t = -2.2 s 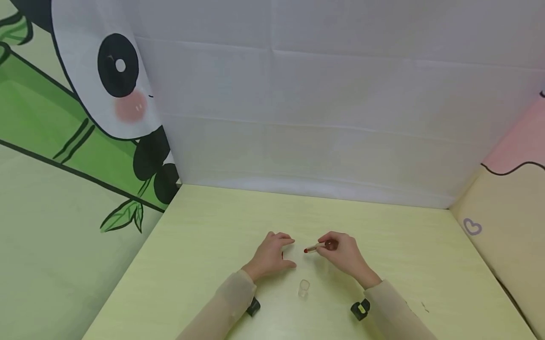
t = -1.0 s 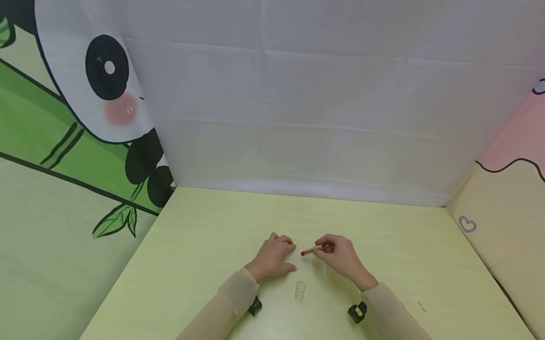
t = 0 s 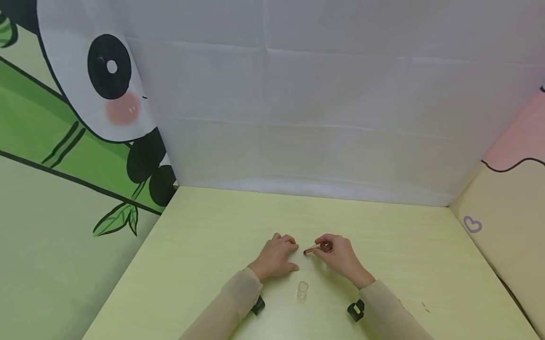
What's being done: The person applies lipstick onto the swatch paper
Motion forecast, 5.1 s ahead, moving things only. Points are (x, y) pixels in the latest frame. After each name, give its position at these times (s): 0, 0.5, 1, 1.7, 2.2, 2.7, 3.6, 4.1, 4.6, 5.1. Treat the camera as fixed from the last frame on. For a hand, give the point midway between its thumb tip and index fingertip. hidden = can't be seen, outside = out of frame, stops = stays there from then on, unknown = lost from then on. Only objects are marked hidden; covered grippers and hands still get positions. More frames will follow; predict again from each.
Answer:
red lipstick in a silver tube: (318, 247) (317, 250) (316, 252) (315, 261) (321, 251) (324, 251) (327, 252) (329, 251) (336, 253) (342, 255)
left hand: (291, 256) (291, 257) (290, 257) (288, 260) (289, 258) (289, 258) (290, 257) (295, 256) (307, 253) (313, 255)
right hand: (306, 246) (306, 248) (305, 251) (304, 260) (311, 251) (313, 250) (316, 251) (318, 251) (325, 251) (331, 253)

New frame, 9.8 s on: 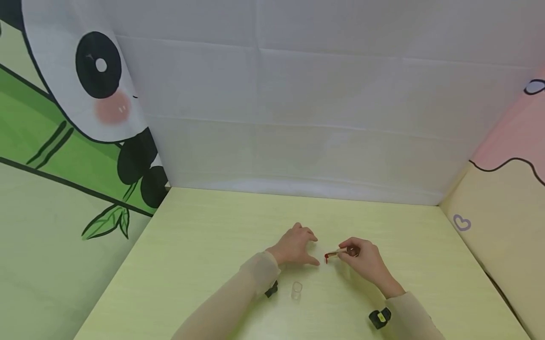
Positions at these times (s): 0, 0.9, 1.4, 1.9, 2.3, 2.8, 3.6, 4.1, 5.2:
red lipstick in a silver tube: (341, 251) (332, 250) (327, 247) (321, 247) (313, 246) (309, 245) stops
left hand: (310, 252) (306, 245) (299, 244) (298, 248) (298, 249) (296, 245) stops
right hand: (330, 251) (323, 249) (318, 247) (313, 247) (307, 248) (303, 248) stops

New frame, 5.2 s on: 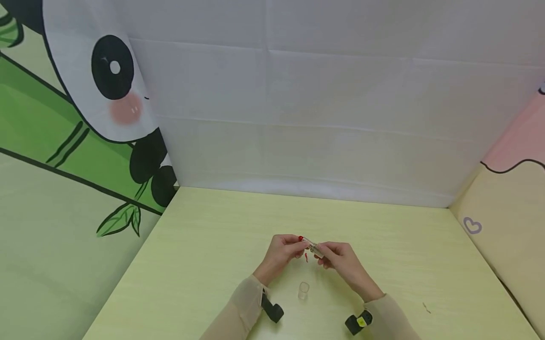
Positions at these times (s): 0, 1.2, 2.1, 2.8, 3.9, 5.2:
clear plastic lipstick cap: (303, 290) (303, 290) (303, 290) (303, 290) (303, 290) (298, 265)
left hand: (301, 243) (301, 243) (303, 234) (304, 236) (299, 278) (297, 266)
right hand: (307, 247) (306, 247) (310, 240) (311, 240) (319, 247) (314, 252)

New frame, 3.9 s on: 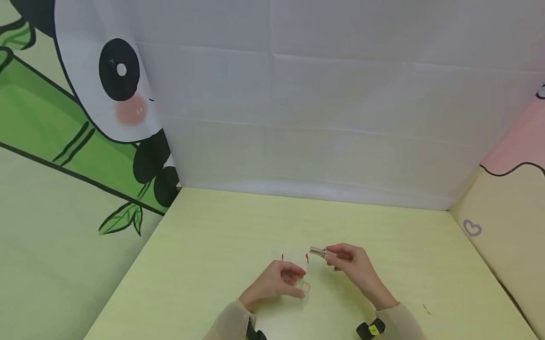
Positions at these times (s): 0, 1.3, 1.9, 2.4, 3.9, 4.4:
red lipstick in a silver tube: (322, 252) (317, 258) (317, 259) (316, 259) (315, 262) (312, 267)
clear plastic lipstick cap: (304, 290) (296, 270) (294, 261) (300, 258) (302, 261) (304, 260)
left hand: (297, 283) (295, 271) (296, 261) (298, 258) (300, 262) (301, 262)
right hand: (318, 252) (313, 257) (312, 258) (310, 257) (306, 263) (301, 268)

